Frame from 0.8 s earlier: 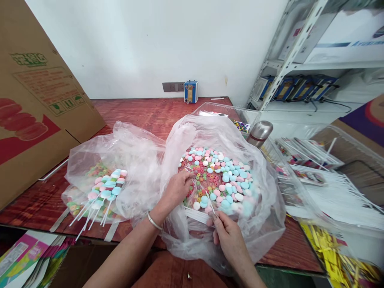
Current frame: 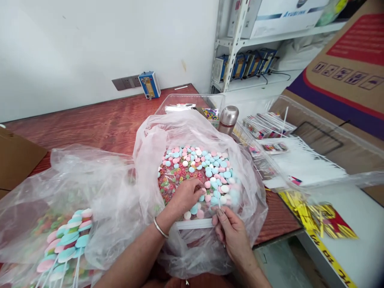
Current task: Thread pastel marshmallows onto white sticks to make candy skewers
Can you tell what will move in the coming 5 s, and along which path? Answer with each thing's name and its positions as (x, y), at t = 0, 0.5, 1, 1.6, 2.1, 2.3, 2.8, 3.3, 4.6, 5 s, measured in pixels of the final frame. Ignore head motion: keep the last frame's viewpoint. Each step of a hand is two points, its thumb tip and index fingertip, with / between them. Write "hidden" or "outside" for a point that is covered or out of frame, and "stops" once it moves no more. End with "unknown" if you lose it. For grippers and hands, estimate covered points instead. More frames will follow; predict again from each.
white skewer stick with candies: (220, 210) (197, 193) (205, 192) (201, 195) (196, 213) (197, 213) (198, 213) (211, 201) (212, 203) (208, 206)
blue and pink marshmallow pair: hidden (176, 187) (191, 197) (189, 199) (184, 195) (186, 195) (192, 199) (208, 197) (211, 202) (206, 205)
left hand: (204, 190)/(205, 190) (178, 185)/(176, 183) (186, 195)/(186, 190) (193, 200)/(190, 190) (189, 198)/(185, 188) (192, 200)/(186, 190) (197, 204)/(195, 193) (180, 200)/(182, 195) (194, 196)/(196, 198) (194, 193)/(195, 195)
right hand: (218, 210)/(214, 216) (198, 205)/(198, 208) (196, 202)/(196, 197) (201, 208)/(198, 201) (200, 231)/(192, 222) (201, 227)/(194, 226) (198, 220)/(197, 231) (216, 206)/(213, 205) (219, 214)/(215, 213) (216, 216)/(213, 217)

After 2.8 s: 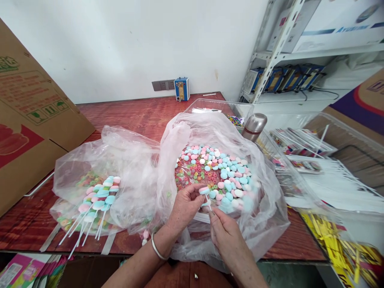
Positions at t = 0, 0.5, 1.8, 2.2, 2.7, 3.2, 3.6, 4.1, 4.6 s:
white skewer stick with candies: (209, 204) (222, 200) (222, 203) (218, 205) (217, 204) (214, 203) (212, 194) (213, 195) (208, 206)
blue and pink marshmallow pair: (204, 191) (220, 196) (222, 202) (216, 203) (215, 200) (211, 195) (209, 186) (210, 187) (207, 205)
blue and white marshmallow pair: hidden hidden hidden hidden hidden hidden (201, 196) (203, 195) (196, 186)
left hand: (208, 196)/(208, 187) (193, 190)/(195, 186) (206, 191)/(207, 195) (206, 188)/(207, 189) (211, 189)/(206, 181) (198, 208)/(204, 210) (199, 192)/(199, 191) (208, 199)/(206, 194) (200, 191)/(199, 187)
right hand: (208, 210)/(205, 221) (226, 205)/(223, 205) (228, 214)/(224, 213) (225, 216)/(221, 216) (223, 214)/(214, 210) (214, 209)/(207, 202) (207, 199)/(203, 204) (207, 199)/(207, 205) (212, 219)/(210, 233)

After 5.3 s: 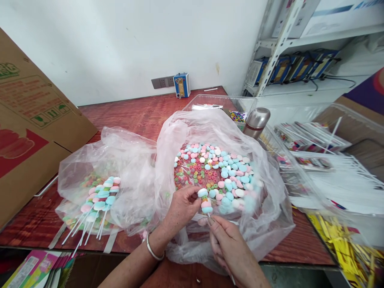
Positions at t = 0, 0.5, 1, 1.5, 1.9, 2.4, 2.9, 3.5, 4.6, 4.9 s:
white skewer stick with candies: (208, 210) (206, 205) (203, 202) (202, 197) (208, 197) (208, 199) (206, 201) (215, 196) (212, 210) (213, 210)
blue and pink marshmallow pair: (206, 207) (205, 204) (202, 201) (207, 203) (209, 200) (210, 202) (208, 203) (216, 200) (215, 216) (215, 215)
blue and white marshmallow pair: (203, 193) (201, 189) (199, 189) (202, 190) (204, 191) (204, 193) (201, 195) (213, 190) (209, 204) (209, 203)
left hand: (199, 198)/(206, 192) (200, 180)/(204, 185) (195, 180)/(202, 191) (202, 190)/(208, 194) (180, 171)/(185, 170) (187, 184)/(191, 186) (194, 189)/(198, 186) (197, 190)/(200, 186) (202, 191)/(201, 192) (205, 195)/(203, 193)
right hand: (207, 217)/(200, 223) (209, 216)/(201, 210) (209, 215)/(204, 204) (207, 211)/(201, 202) (215, 205)/(212, 212) (215, 208)/(212, 215) (213, 211)/(211, 217) (220, 209)/(217, 218) (221, 223)/(217, 233) (221, 224)/(216, 233)

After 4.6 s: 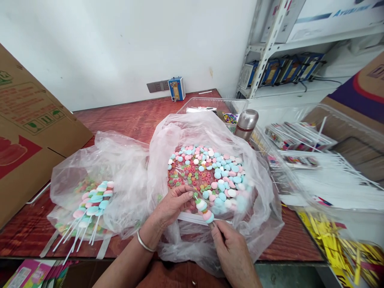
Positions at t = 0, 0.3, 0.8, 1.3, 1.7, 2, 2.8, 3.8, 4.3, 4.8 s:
white skewer stick with candies: (205, 211) (206, 211) (205, 209) (218, 190) (209, 188) (220, 184) (221, 189) (208, 211) (208, 208) (198, 201)
blue and pink marshmallow pair: (208, 217) (208, 216) (207, 212) (219, 193) (211, 190) (221, 187) (221, 193) (211, 217) (210, 214) (201, 210)
blue and white marshmallow pair: (202, 206) (202, 205) (202, 203) (214, 184) (205, 183) (218, 176) (219, 182) (206, 204) (205, 202) (197, 199)
pastel blue marshmallow pair: hidden hidden hidden hidden hidden (209, 202) (209, 199) (199, 188) (201, 190) (190, 188)
left hand: (194, 193)/(194, 193) (197, 196)/(196, 195) (198, 189)/(206, 198) (200, 188)/(204, 186) (201, 198)/(205, 196) (211, 206)/(207, 200) (211, 206)/(212, 196) (203, 192)/(200, 187) (202, 195)/(203, 189) (191, 178)/(195, 180)
right hand: (214, 224)/(210, 234) (214, 225)/(208, 235) (215, 223)/(208, 224) (218, 202)/(217, 209) (215, 197)/(213, 199) (214, 192)/(213, 199) (212, 199)/(208, 198) (211, 221)/(204, 233) (210, 218)/(204, 228) (201, 214)/(196, 220)

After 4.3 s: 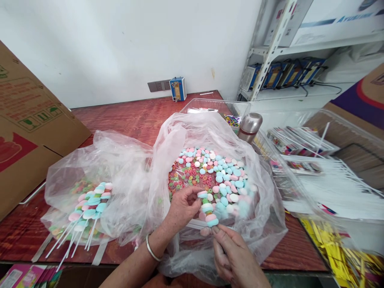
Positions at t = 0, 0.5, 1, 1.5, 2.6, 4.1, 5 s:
white skewer stick with candies: (209, 213) (199, 206) (192, 212) (73, 191) (71, 205) stops
white skewer stick with candies: hidden hidden hidden hidden (225, 243) (230, 194) (216, 200)
blue and pink marshmallow pair: (212, 220) (203, 215) (190, 220) hidden hidden hidden hidden
blue and white marshmallow pair: (207, 207) (198, 204) hidden hidden hidden hidden hidden
pastel blue marshmallow pair: (202, 194) (192, 192) hidden hidden hidden hidden hidden
white and blue marshmallow pair: hidden hidden hidden hidden hidden (216, 195) (206, 179)
left hand: (204, 200)/(205, 193) (193, 182)/(197, 185) (179, 181)/(183, 189) (86, 186)/(79, 185) (200, 196)/(207, 197) (216, 196)/(214, 191) (208, 180)/(205, 177)
right hand: (212, 225)/(206, 235) (203, 220)/(197, 225) (187, 232)/(185, 223) (204, 224)/(201, 223) (223, 232)/(220, 240) (222, 192)/(217, 191) (222, 214)/(215, 221)

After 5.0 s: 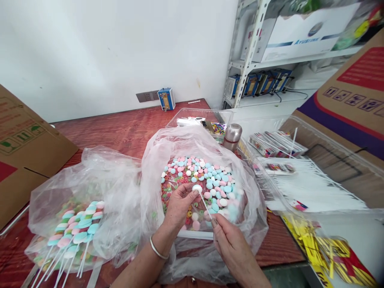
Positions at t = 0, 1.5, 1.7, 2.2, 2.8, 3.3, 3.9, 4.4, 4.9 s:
white skewer stick with candies: (207, 208) (211, 205) (212, 211) (204, 217) (201, 213) (208, 214) (216, 208) (212, 209) (228, 204)
white and blue marshmallow pair: (197, 189) (213, 206) (213, 212) (204, 216) (200, 214) (206, 211) (215, 207) (213, 210) (227, 201)
left hand: (199, 190)/(197, 186) (189, 198)/(193, 199) (189, 199)/(194, 199) (188, 208)/(189, 209) (188, 207)/(190, 205) (196, 200)/(200, 196) (206, 198)/(207, 194) (210, 207)/(207, 206) (209, 195)/(210, 196)
right hand: (213, 221)/(207, 229) (227, 217)/(221, 218) (228, 223)/(223, 225) (219, 227)/(216, 229) (215, 225)/(210, 225) (214, 219)/(214, 225) (224, 215)/(223, 222) (220, 221)/(209, 218) (231, 209)/(229, 220)

